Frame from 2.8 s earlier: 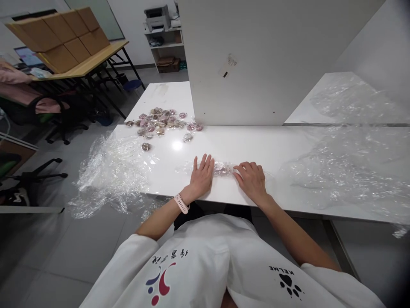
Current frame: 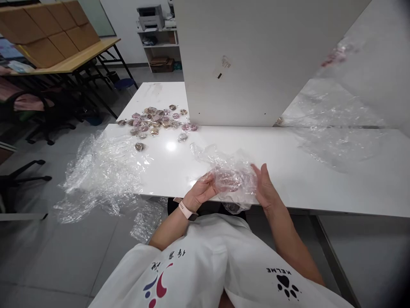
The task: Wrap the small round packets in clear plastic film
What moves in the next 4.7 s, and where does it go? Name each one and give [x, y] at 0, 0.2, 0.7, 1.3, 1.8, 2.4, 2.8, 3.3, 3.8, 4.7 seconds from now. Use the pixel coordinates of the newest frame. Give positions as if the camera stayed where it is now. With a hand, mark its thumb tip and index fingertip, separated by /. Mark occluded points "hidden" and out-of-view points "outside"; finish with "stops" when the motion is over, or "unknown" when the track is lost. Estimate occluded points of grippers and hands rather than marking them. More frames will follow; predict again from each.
clear plastic film sheet: [231, 175] [232, 173] [234, 177] [231, 152] [235, 168] [237, 162] [237, 162] [237, 162] [240, 168] [260, 172]
silvery round packet: [183, 137] [183, 137] [183, 137] [183, 137] [183, 137] [181, 137] [189, 145] [201, 158] [216, 174] hidden
pink round packet: [186, 127] [186, 127] [186, 127] [186, 127] [186, 127] [186, 127] [189, 125] [223, 162] hidden hidden
left hand: [219, 173]/[223, 174] [218, 170]/[217, 172] [181, 169]/[177, 171] [166, 156]/[163, 160] [182, 162]/[175, 154] [185, 140]/[186, 130] [188, 133]/[189, 124] [221, 166]/[226, 162] [181, 175]/[174, 172] [236, 173]/[243, 164]
right hand: [259, 164]/[245, 163] [250, 160]/[245, 161] [299, 178]/[307, 184] [283, 138]/[295, 118] [279, 161]/[285, 149] [224, 175]/[221, 164] [224, 174]/[221, 163] [233, 166]/[230, 155] [223, 179]/[216, 171] [237, 185]/[236, 178]

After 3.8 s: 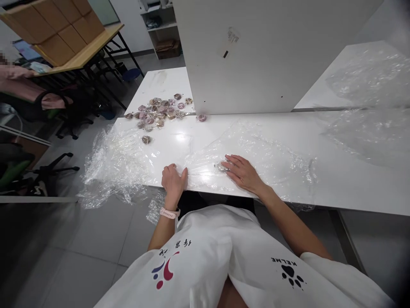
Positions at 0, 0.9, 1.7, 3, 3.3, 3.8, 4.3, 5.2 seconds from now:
clear plastic film sheet: [247, 161] [269, 166] [248, 161] [242, 156] [257, 156] [280, 153] hidden hidden
silvery round packet: [222, 167] hidden [231, 165] [233, 148] hidden hidden hidden hidden
pink round packet: hidden hidden [234, 164] [237, 149] hidden hidden hidden hidden
left hand: [185, 168]/[179, 165] [242, 167]/[250, 157] [228, 157]/[224, 160] [225, 149]/[228, 139] [253, 151]/[257, 151] [234, 168]/[234, 162] [212, 173]/[214, 164] [202, 155]/[204, 152]
right hand: [228, 172]/[221, 164] [241, 180]/[241, 172] [254, 164]/[253, 165] [252, 168]/[253, 162] [278, 160]/[260, 156] [276, 160]/[280, 154] [300, 95]/[302, 89] [228, 175]/[224, 169]

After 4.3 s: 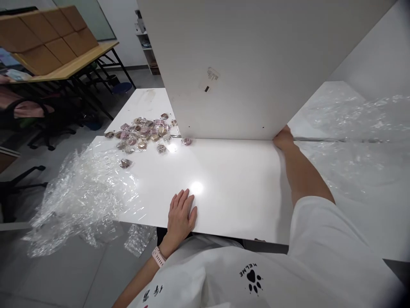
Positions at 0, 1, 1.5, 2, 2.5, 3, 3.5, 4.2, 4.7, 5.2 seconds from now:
clear plastic film sheet: hidden [192, 221] [185, 275] [194, 222] [206, 211] [206, 211] [206, 211] [206, 211] [213, 217] [217, 205]
pink round packet: [187, 141] [187, 141] [187, 141] [187, 141] [187, 141] [189, 140] [195, 159] [206, 201] stops
silvery round packet: [161, 148] [161, 148] [161, 148] [161, 148] [164, 142] hidden hidden [203, 190] [198, 191] [198, 191]
left hand: [193, 208]/[196, 197] [180, 193]/[185, 185] [174, 195]/[199, 195] [159, 193]/[158, 199] [168, 149]/[170, 145] [188, 146]/[192, 142] [163, 164]/[162, 154] [208, 211]/[210, 193] [181, 234]/[184, 230] [199, 182]/[198, 183]
right hand: [280, 126]/[281, 120] [207, 222]/[204, 211] [224, 199]/[212, 192] [262, 193]/[265, 182] [214, 202]/[210, 188] [214, 200]/[212, 185] [223, 183]/[224, 170] [215, 202]/[211, 187] [209, 236]/[205, 225] [221, 199]/[223, 203]

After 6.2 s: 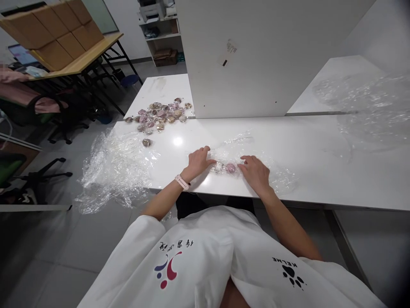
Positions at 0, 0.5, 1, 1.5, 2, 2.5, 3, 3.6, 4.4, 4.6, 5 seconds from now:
clear plastic film sheet: [237, 160] [236, 164] [233, 164] [243, 159] [249, 172] [255, 174] [317, 88] hidden hidden hidden hidden
clear plastic film sheet: hidden hidden hidden hidden hidden hidden hidden hidden [306, 155] [298, 162] [300, 162]
left hand: [215, 161]/[212, 156] [221, 158]/[219, 160] [209, 169]/[213, 157] [226, 157]/[230, 157] [239, 170]/[239, 173] [241, 174]/[242, 176] [207, 176]/[208, 167] [208, 175]/[207, 167] [217, 172]/[217, 164] [241, 182]/[243, 172] [230, 178]/[230, 175]
right hand: [241, 164]/[240, 161] [239, 163]/[238, 164] [239, 173]/[237, 168] [242, 176]/[243, 169] [256, 178]/[252, 171] [247, 184]/[251, 182] [317, 79]/[306, 87] [320, 161]/[333, 156] [236, 181]/[227, 177] [267, 169]/[263, 159] [398, 138]/[400, 133]

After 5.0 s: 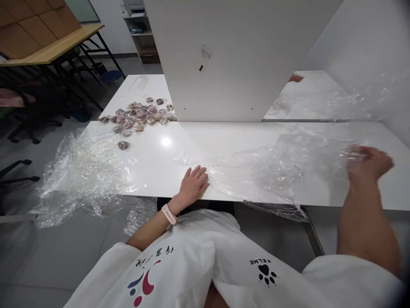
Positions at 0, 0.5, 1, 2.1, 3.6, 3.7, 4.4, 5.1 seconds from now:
clear plastic film sheet: [269, 167] [225, 171] [228, 159] [212, 161] [212, 161] [212, 161] [222, 157] [222, 167]
pair of gold and pink round packets: hidden hidden hidden [164, 123] [200, 169] [200, 169] [201, 172] [202, 174]
left hand: [207, 183]/[208, 179] [181, 182]/[183, 181] [156, 181]/[162, 180] [164, 131]/[165, 120] [188, 201]/[195, 176] [182, 203]/[192, 185] [199, 160]/[210, 154] [199, 171]/[194, 169]
right hand: [345, 146]/[347, 141] [260, 158]/[261, 160] [307, 114]/[313, 112] [213, 146]/[210, 137] [210, 177]/[203, 162] [212, 199]/[204, 179] [228, 150]/[231, 158] [219, 170]/[221, 174]

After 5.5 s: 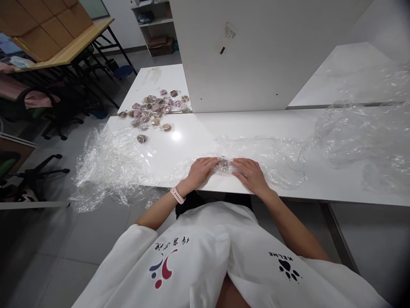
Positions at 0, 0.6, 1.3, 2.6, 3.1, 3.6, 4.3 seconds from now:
clear plastic film sheet: [243, 161] [239, 160] [254, 185] [305, 132] hidden hidden hidden
left hand: [212, 168]/[218, 162] [213, 169]/[211, 156] [250, 190]/[249, 177] [233, 164]/[235, 151] [172, 129]/[164, 119] [194, 145]/[193, 138] [225, 158]/[225, 155]
right hand: [235, 170]/[231, 164] [233, 166]/[231, 160] [269, 157]/[252, 162] [298, 129]/[302, 120] [289, 94]/[303, 87] [309, 156]/[310, 148] [239, 186]/[227, 183]

